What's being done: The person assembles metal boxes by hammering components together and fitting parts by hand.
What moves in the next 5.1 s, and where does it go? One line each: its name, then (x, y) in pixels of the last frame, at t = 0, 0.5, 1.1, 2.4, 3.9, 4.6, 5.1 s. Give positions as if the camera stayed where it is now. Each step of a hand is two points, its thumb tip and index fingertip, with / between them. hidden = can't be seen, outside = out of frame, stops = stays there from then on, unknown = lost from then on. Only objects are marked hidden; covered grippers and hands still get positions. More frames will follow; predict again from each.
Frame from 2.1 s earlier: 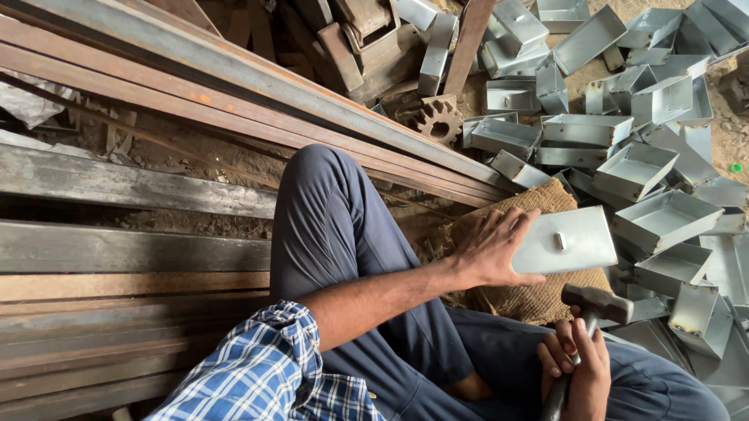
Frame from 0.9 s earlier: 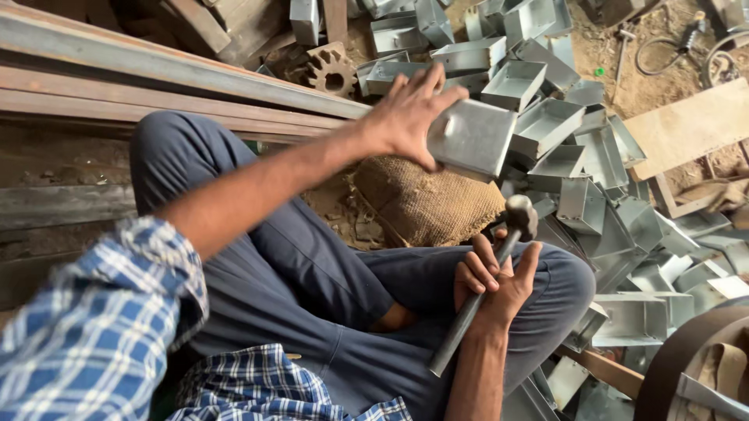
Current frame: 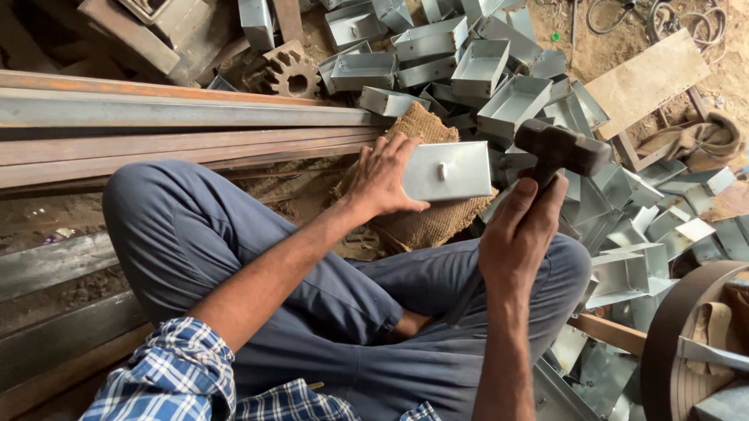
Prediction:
galvanized metal box with small loop: (445, 172) (442, 174) (442, 173) (445, 166) (429, 182) (431, 171) (435, 173)
ball-peen hammer: (536, 187) (498, 190) (537, 181) (513, 191) (517, 273) (534, 177) (567, 169)
left hand: (421, 216)/(413, 138) (420, 215)/(413, 144) (418, 216)/(412, 145) (424, 210)/(416, 139) (409, 191)/(441, 149) (426, 221)/(434, 139) (430, 224)/(435, 140)
right hand: (515, 185)/(508, 188) (481, 185)/(480, 186) (513, 177)/(507, 178) (504, 183)/(499, 185) (528, 256)/(507, 251) (514, 173)/(515, 182) (542, 171)/(542, 178)

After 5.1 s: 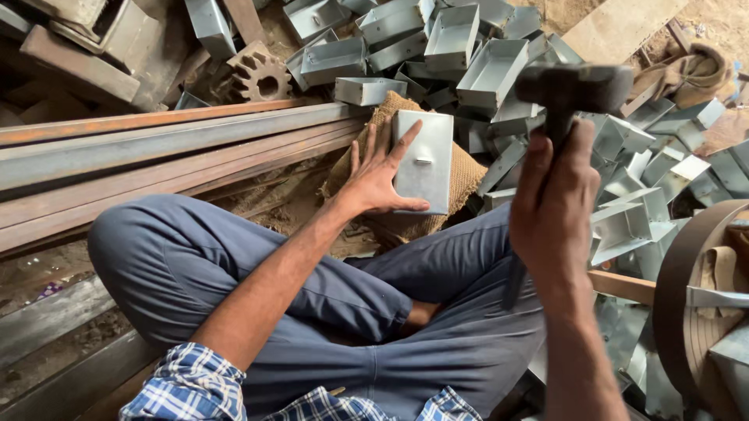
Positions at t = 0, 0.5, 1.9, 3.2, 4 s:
galvanized metal box with small loop: (423, 161) (421, 161) (423, 163) (435, 163) (438, 164)
ball-peen hammer: (555, 143) (560, 121) (504, 141) (520, 247) (525, 264)
left hand: (426, 213)/(417, 127) (427, 213)/(413, 122) (426, 212)/(406, 116) (433, 204)/(422, 112) (422, 214)/(415, 135)
right hand: (530, 150)/(530, 155) (525, 133)/(528, 137) (475, 148)/(491, 136) (512, 233)/(501, 250) (535, 247)/(506, 252)

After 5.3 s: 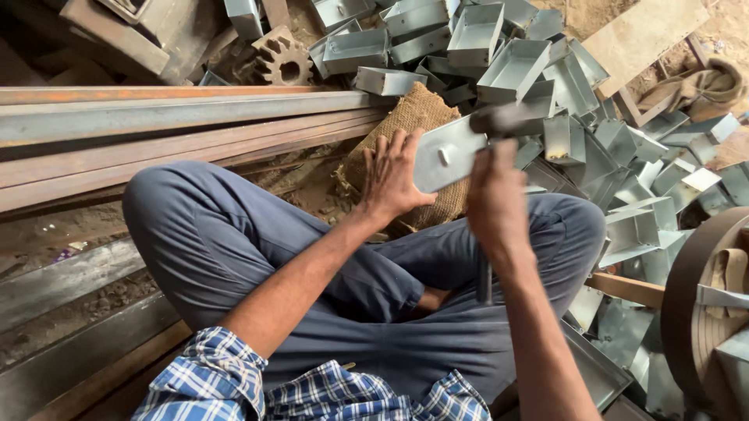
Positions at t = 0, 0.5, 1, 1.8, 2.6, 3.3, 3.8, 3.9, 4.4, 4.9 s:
galvanized metal box with small loop: (447, 154) (450, 156) (455, 151) (453, 152) (447, 158) (466, 157) (458, 157) stops
ball-peen hammer: (496, 166) (470, 171) (506, 174) (501, 187) (498, 166) (521, 173) (492, 201) (478, 218) (537, 239) (526, 235)
left hand: (431, 203)/(417, 129) (434, 204)/(419, 131) (438, 198)/(421, 126) (435, 201)/(420, 128) (435, 203)/(420, 131) (445, 204)/(427, 132) (441, 203)/(431, 133) (441, 203)/(428, 133) (453, 209)/(458, 154) (448, 182)/(441, 137)
right hand: (475, 155)/(484, 156) (456, 157)/(469, 162) (488, 162)/(498, 174) (496, 170)/(490, 187) (483, 156)/(489, 165) (508, 157)/(504, 166) (482, 182)/(480, 184) (475, 191)/(462, 200) (545, 218)/(523, 222) (526, 211)/(509, 219)

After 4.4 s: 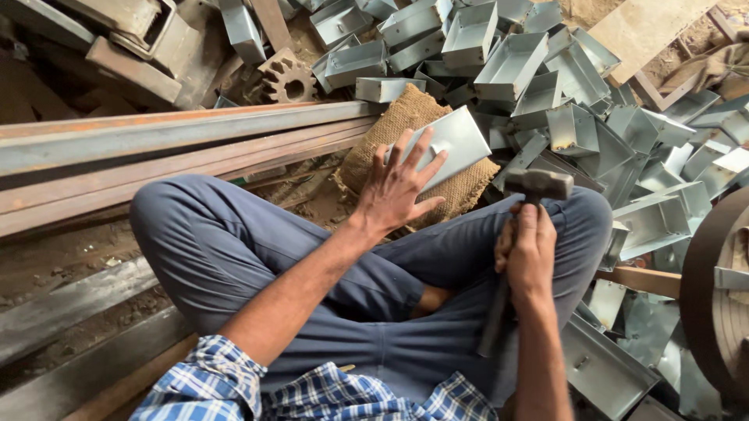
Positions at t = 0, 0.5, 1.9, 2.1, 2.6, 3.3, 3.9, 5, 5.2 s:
galvanized metal box with small loop: (444, 150) (447, 148) (437, 153) (438, 157) (436, 158) (434, 162) (439, 157) (408, 132) (415, 140)
ball-peen hammer: (523, 227) (511, 224) (484, 167) (467, 173) (497, 188) (467, 178) (518, 251) (505, 239) (503, 240)
left hand: (442, 205)/(440, 150) (433, 179)/(421, 136) (424, 201)/(408, 130) (424, 204)/(409, 132) (423, 201)/(406, 132) (423, 206)/(407, 138) (430, 210)/(429, 143) (348, 116)/(436, 113) (355, 117)/(443, 118)
right hand: (528, 204)/(508, 211) (508, 199)/(494, 209) (470, 153)/(473, 162) (452, 151)/(459, 162) (479, 170)/(491, 174) (447, 169)/(463, 164) (511, 223)/(499, 239) (495, 218)/(495, 235) (492, 220)/(494, 238)

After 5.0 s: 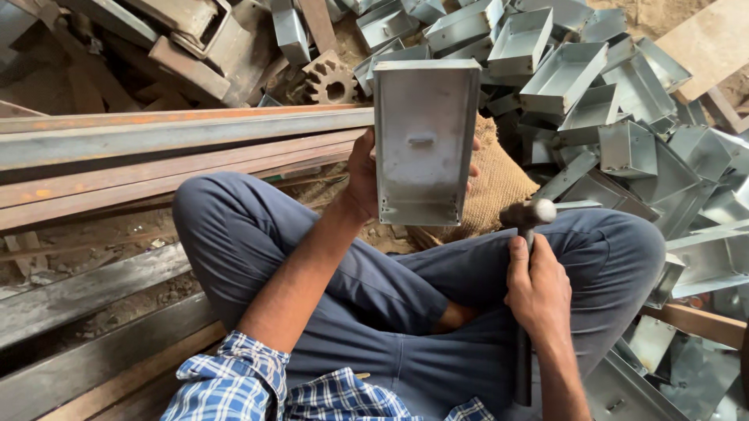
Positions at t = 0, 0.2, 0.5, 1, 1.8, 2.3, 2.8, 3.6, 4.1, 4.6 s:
galvanized metal box with small loop: (424, 143) (430, 152) (433, 150) (433, 143) (439, 187) (436, 179) (440, 180) (429, 180) stops
ball-peen hammer: (525, 260) (524, 261) (524, 257) (524, 259) (530, 243) (531, 245) (530, 243) (528, 242) (524, 247) (522, 248)
left hand: (366, 122)/(459, 123) (373, 123)/(466, 128) (380, 112)/(468, 127) (382, 111)/(458, 122) (454, 184)/(446, 162) (446, 171)/(415, 138) (452, 169)/(431, 147) (426, 141)/(430, 148) (418, 123)/(414, 134) (438, 140)/(416, 143)
right hand: (516, 236)/(515, 253) (513, 238)/(514, 257) (515, 235)/(517, 257) (515, 239)/(516, 257) (515, 235)/(521, 240) (514, 233)/(518, 247) (513, 232)/(520, 246) (512, 231)/(517, 238) (507, 237)/(515, 251) (503, 237)/(512, 255)

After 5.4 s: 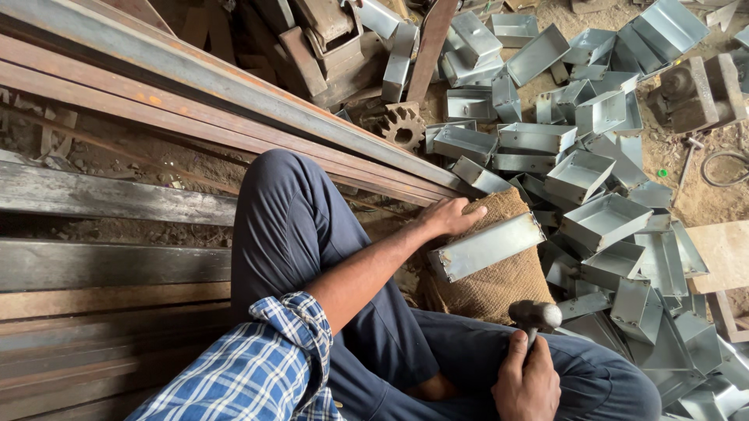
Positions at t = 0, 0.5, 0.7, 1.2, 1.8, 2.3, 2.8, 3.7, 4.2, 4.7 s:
galvanized metal box with small loop: (489, 247) (489, 247) (489, 247) (489, 247) (489, 247) (489, 247) (489, 247) (489, 247) (489, 247) (507, 240)
left hand: (484, 209)/(463, 202) (483, 209)/(467, 206) (479, 203)/(469, 202) (466, 197)/(462, 199) (466, 202)/(464, 202) (469, 207)/(461, 208) (462, 196)/(447, 201) (496, 190)/(492, 198) (498, 194)/(488, 206) (519, 267)/(500, 210)
right hand: (520, 328)/(517, 345) (521, 329)/(517, 344) (521, 329)/(516, 345) (523, 329)/(519, 346) (524, 330)/(519, 350) (525, 328)/(518, 350) (524, 330)/(518, 349) (525, 335)/(526, 341) (529, 340)/(526, 356) (519, 329)/(514, 341)

